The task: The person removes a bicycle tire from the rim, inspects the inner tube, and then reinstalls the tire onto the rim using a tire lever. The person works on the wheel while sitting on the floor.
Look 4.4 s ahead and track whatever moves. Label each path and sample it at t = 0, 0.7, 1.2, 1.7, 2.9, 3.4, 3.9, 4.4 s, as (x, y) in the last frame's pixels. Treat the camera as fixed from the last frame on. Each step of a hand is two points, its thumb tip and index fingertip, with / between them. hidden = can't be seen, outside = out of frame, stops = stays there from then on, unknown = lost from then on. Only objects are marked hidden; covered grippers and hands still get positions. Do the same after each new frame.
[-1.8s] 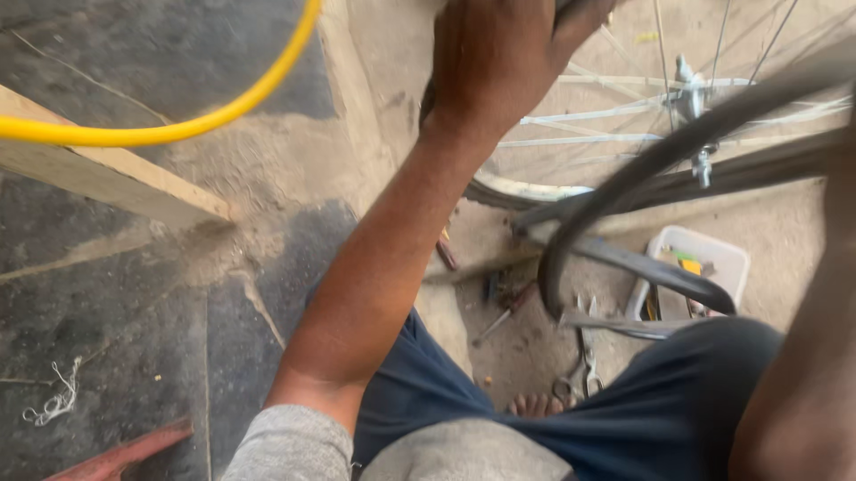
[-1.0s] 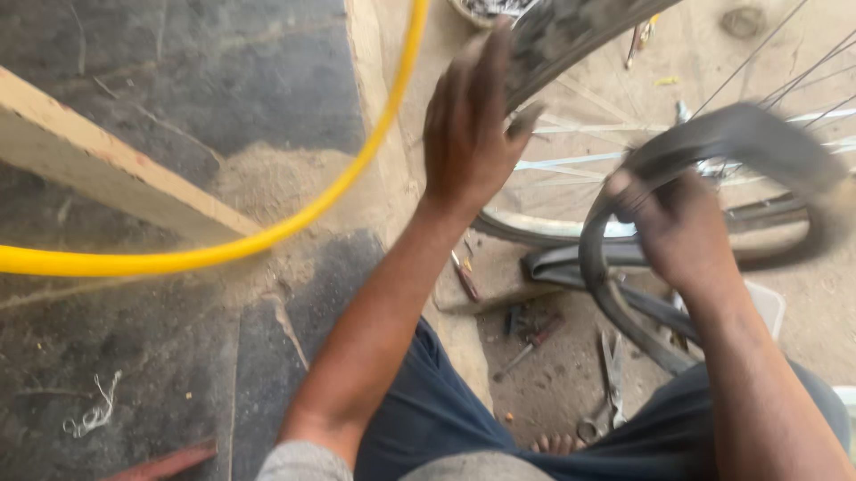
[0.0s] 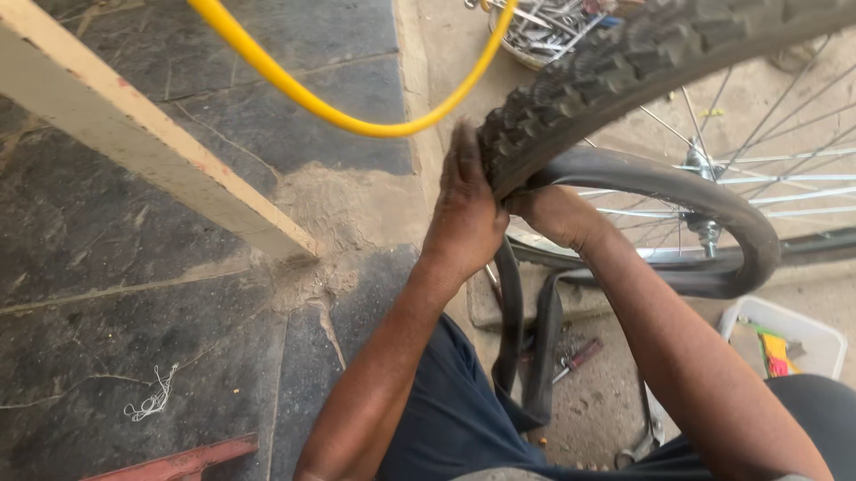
bicycle wheel with knobby tire: (700, 194) (722, 200) (714, 198) (698, 180) (711, 188) (723, 197) (734, 192) (739, 178)
black inner tube: (655, 176) (662, 209) (639, 231) (638, 215) (677, 182) (686, 182) (702, 154) (714, 151)
left hand: (498, 203)/(458, 121) (493, 170)/(457, 130) (483, 169)/(465, 124) (473, 166)/(450, 134) (486, 184)/(449, 143) (493, 173)/(454, 132) (502, 164)/(467, 114) (500, 153)/(480, 89)
right hand: (500, 204)/(488, 180) (486, 260)/(527, 226) (502, 244)/(506, 220) (506, 247)/(503, 213) (527, 154)/(518, 141) (545, 206)/(532, 206) (542, 249)/(583, 226) (533, 261)/(580, 227)

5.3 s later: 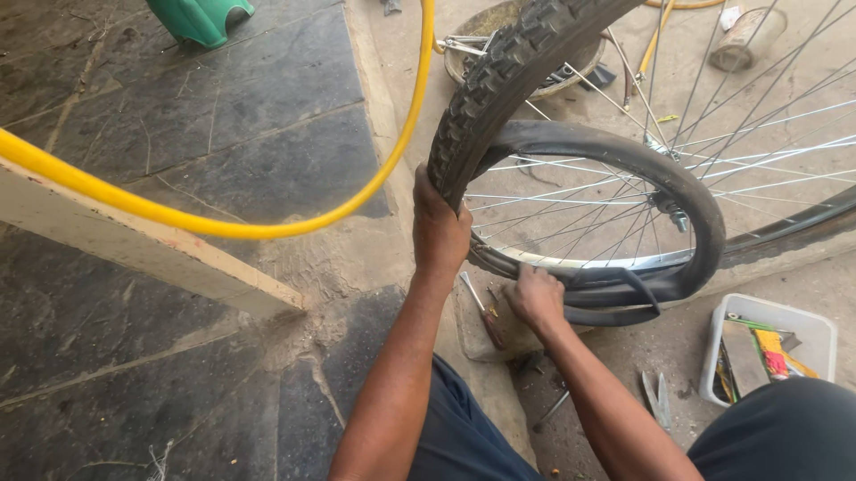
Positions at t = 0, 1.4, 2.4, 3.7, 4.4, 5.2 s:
bicycle wheel with knobby tire: (663, 184) (663, 200) (641, 215) (647, 210) stops
black inner tube: (635, 158) (631, 111) (637, 150) (647, 144) (654, 142) (652, 137)
left hand: (459, 202)/(419, 162) (525, 197)/(469, 131) (460, 235)/(428, 160) (470, 231)/(429, 155) stops
right hand: (507, 287)/(525, 275) (501, 247)/(496, 234) (449, 257)/(449, 249) (455, 250)/(453, 239) (453, 258)/(452, 243) (455, 257)/(452, 246)

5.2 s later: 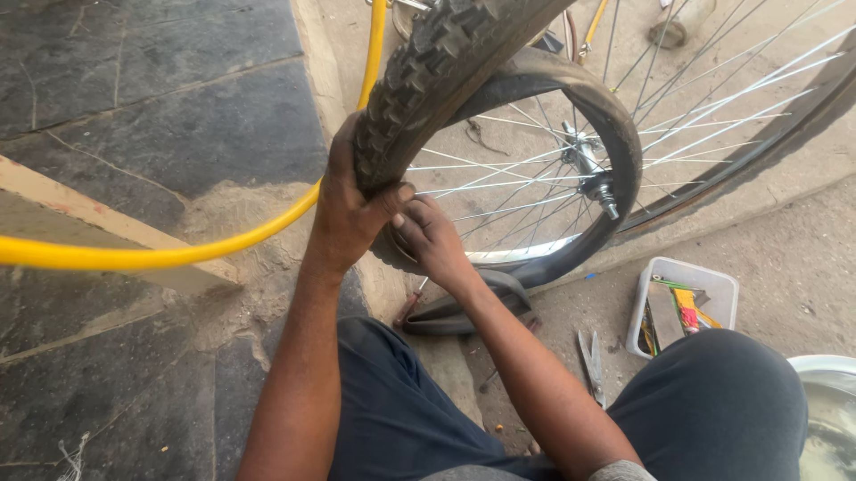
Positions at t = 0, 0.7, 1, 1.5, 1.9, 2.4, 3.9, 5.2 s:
bicycle wheel with knobby tire: (587, 166) (587, 166) (587, 165) (588, 166) (586, 165) (584, 165) (547, 165) (487, 162)
black inner tube: (588, 94) (589, 109) (586, 100) (596, 99) (581, 93) (581, 93) (525, 103) (468, 167)
left hand: (413, 188)/(363, 108) (405, 188)/(359, 113) (410, 187)/(366, 109) (408, 182)/(370, 111) (407, 185)/(362, 110) (407, 186)/(358, 110) (352, 218)/(312, 183) (313, 230)/(304, 226)
right hand: (397, 219)/(394, 209) (394, 219)/(393, 209) (400, 219)/(397, 206) (406, 221)/(403, 208) (399, 214)/(401, 210) (398, 223)/(395, 213) (413, 210)/(412, 203) (389, 224)/(387, 219)

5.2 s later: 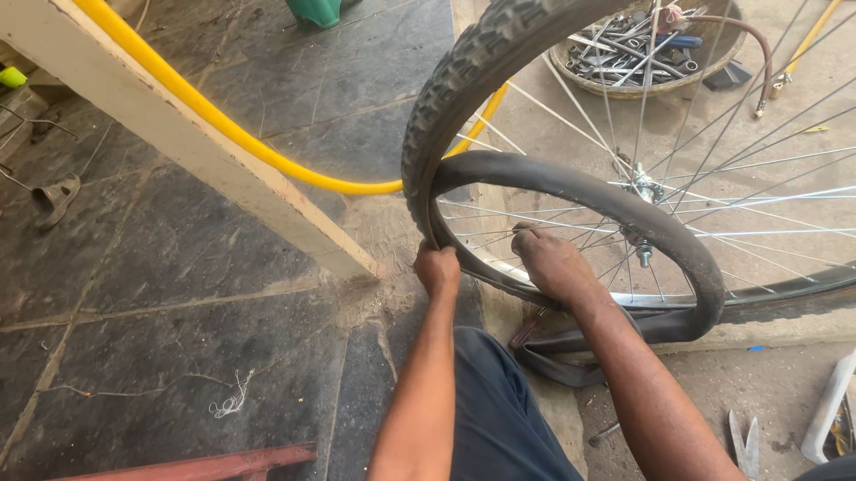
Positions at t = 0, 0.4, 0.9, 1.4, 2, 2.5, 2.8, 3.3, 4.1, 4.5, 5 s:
bicycle wheel with knobby tire: (639, 200) (643, 204) (638, 208) (678, 198) (653, 203) (705, 187) (727, 192) (753, 196) (797, 209) (779, 205) (778, 209)
black inner tube: (615, 203) (621, 199) (620, 204) (671, 169) (651, 187) (713, 153) (737, 159) (765, 164) (773, 169) (757, 166) (756, 169)
left hand: (448, 246)/(440, 240) (452, 246)/(440, 237) (451, 248)/(438, 239) (464, 259)/(456, 256) (460, 265)/(444, 252) (435, 231)/(473, 212) (442, 241)/(491, 221) (473, 244)/(508, 210) (562, 235)/(523, 184) (546, 235)/(515, 186) (544, 243)/(516, 191)
right hand: (523, 250)/(522, 246) (520, 246)/(519, 244) (518, 246)/(517, 244) (533, 233)/(533, 231) (516, 244)/(519, 244) (550, 248)/(550, 246) (558, 252)/(560, 251) (567, 252)/(565, 246) (544, 270)/(535, 269) stops

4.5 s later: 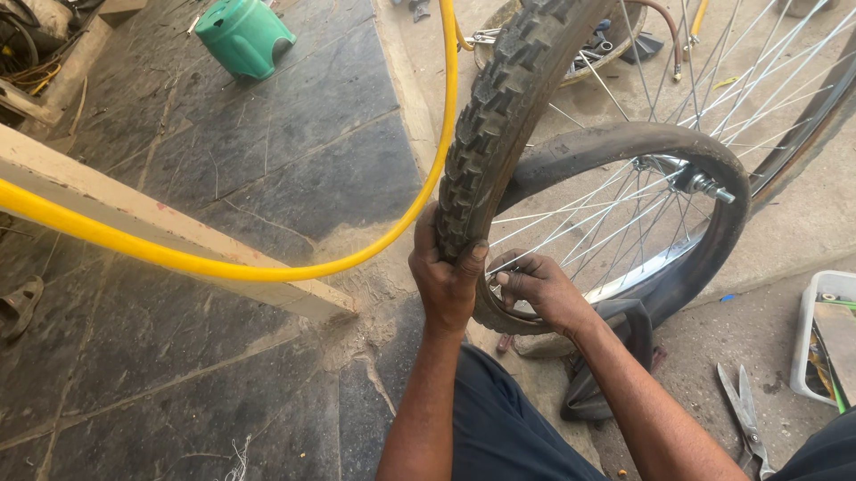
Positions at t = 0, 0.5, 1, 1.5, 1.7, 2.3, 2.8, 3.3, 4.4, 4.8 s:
bicycle wheel with knobby tire: (679, 174) (679, 178) (675, 178) (680, 185) (678, 187) (681, 188) (680, 190) (681, 192) (676, 176) (684, 181)
black inner tube: (662, 139) (661, 142) (659, 144) (663, 148) (663, 151) (668, 150) (665, 152) (665, 155) (677, 136) (683, 148)
left hand: (485, 244)/(452, 202) (485, 252)/(454, 206) (481, 256)/(455, 208) (487, 260)/(458, 210) (488, 259)/(457, 208) (488, 259)/(458, 207) (488, 260)/(458, 210) (487, 264)/(456, 211) (470, 202)/(423, 159) (464, 218)/(424, 167)
right hand: (500, 276)/(493, 275) (501, 277)/(496, 278) (496, 275)/(495, 284) (502, 256)/(498, 279) (497, 272)/(493, 279) (497, 267)/(493, 274) (508, 262)/(495, 271) (506, 261)/(495, 266) (583, 297)/(585, 277) (603, 300)/(616, 276)

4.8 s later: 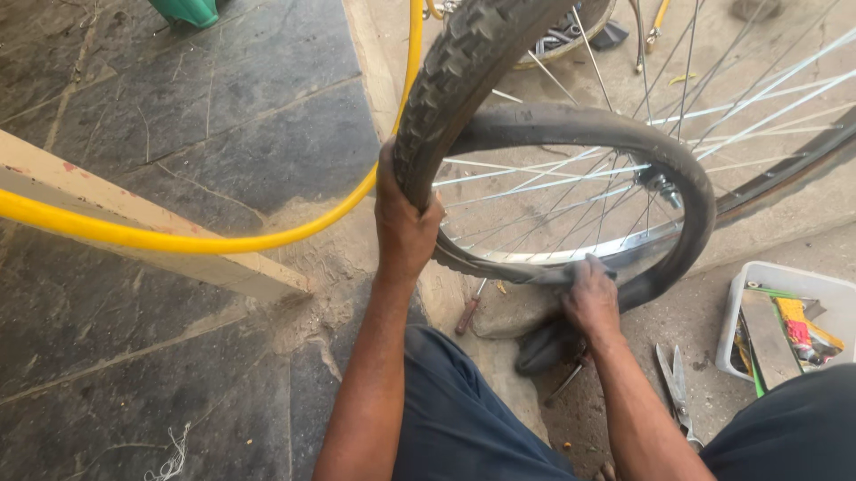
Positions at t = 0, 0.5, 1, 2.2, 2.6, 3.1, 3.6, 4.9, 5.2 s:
bicycle wheel with knobby tire: (650, 171) (641, 174) (687, 191) (693, 168) (688, 173) (682, 179) (678, 190) (648, 195) (648, 195)
black inner tube: (642, 139) (640, 164) (758, 74) (840, 86) (846, 95) (821, 104) (817, 115) (765, 134) (770, 135)
left hand: (430, 197)/(390, 139) (434, 210)/(384, 168) (540, 79)/outside (472, 162)/(419, 120) (452, 183)/(405, 123) (423, 198)/(387, 126) (414, 207)/(378, 133) (401, 225)/(360, 165) (405, 221)/(361, 170)
right hand: (559, 283)/(572, 260) (526, 289)/(535, 268) (499, 265)/(513, 245) (653, 291)/(657, 274) (558, 309)/(567, 300) (574, 288)/(571, 258) (453, 302)/(485, 255) (456, 293)/(448, 255) (420, 284)/(417, 250)

